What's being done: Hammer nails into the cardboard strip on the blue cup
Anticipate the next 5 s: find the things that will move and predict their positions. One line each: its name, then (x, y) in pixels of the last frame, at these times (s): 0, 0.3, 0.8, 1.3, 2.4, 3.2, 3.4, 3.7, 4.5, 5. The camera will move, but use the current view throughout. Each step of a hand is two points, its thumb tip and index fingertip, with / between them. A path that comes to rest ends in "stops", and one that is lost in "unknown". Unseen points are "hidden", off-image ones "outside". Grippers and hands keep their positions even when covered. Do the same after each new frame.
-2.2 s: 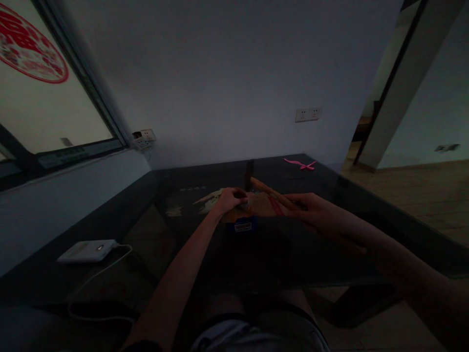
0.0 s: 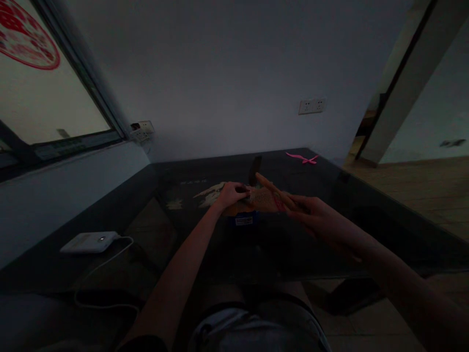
wooden-handled hammer: (277, 192) (276, 195) (276, 197) (278, 191) (277, 197) (272, 198) (276, 191) (274, 195) (278, 194) (289, 196)
left hand: (250, 193)/(248, 192) (250, 193)/(249, 192) (249, 193)/(249, 192) (250, 193)/(249, 192) (250, 194)/(249, 192) (250, 195)/(250, 191) (251, 194)/(249, 189) (251, 195)/(250, 191) (250, 196)/(251, 188) (239, 178)/(242, 182)
right hand: (287, 214)/(276, 201) (287, 218)/(278, 205) (287, 219)/(277, 205) (289, 216)/(278, 202) (286, 217)/(277, 204) (285, 223)/(276, 211) (288, 218)/(277, 201) (284, 218)/(275, 205) (286, 215)/(277, 202) (300, 223)/(292, 208)

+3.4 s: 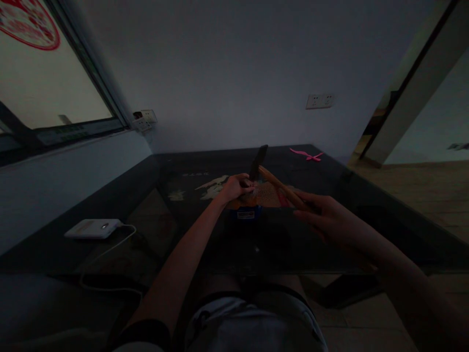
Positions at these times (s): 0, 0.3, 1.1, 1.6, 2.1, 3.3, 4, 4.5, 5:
wooden-handled hammer: (281, 188) (278, 192) (283, 190) (294, 193) (274, 186) (258, 190) (344, 207) (364, 248) (337, 256)
cardboard strip with nails: (266, 196) (266, 196) (266, 196) (266, 196) (266, 196) (266, 196) (266, 196) (272, 196) (296, 182)
blue cup with label: (245, 213) (245, 213) (245, 213) (245, 213) (245, 213) (245, 213) (245, 213) (250, 213) (275, 198)
left hand: (254, 190)/(252, 184) (254, 191)/(253, 187) (253, 191)/(254, 184) (242, 173)/(245, 177) (236, 189)/(237, 187) (233, 188)/(233, 188) unknown
right hand: (293, 214)/(281, 197) (289, 215)/(278, 201) (290, 212)/(281, 198) (305, 220)/(296, 205) (282, 209)/(272, 194) (265, 208)/(257, 202) (336, 245)/(325, 222) (353, 262)/(339, 250) (321, 256)/(323, 259)

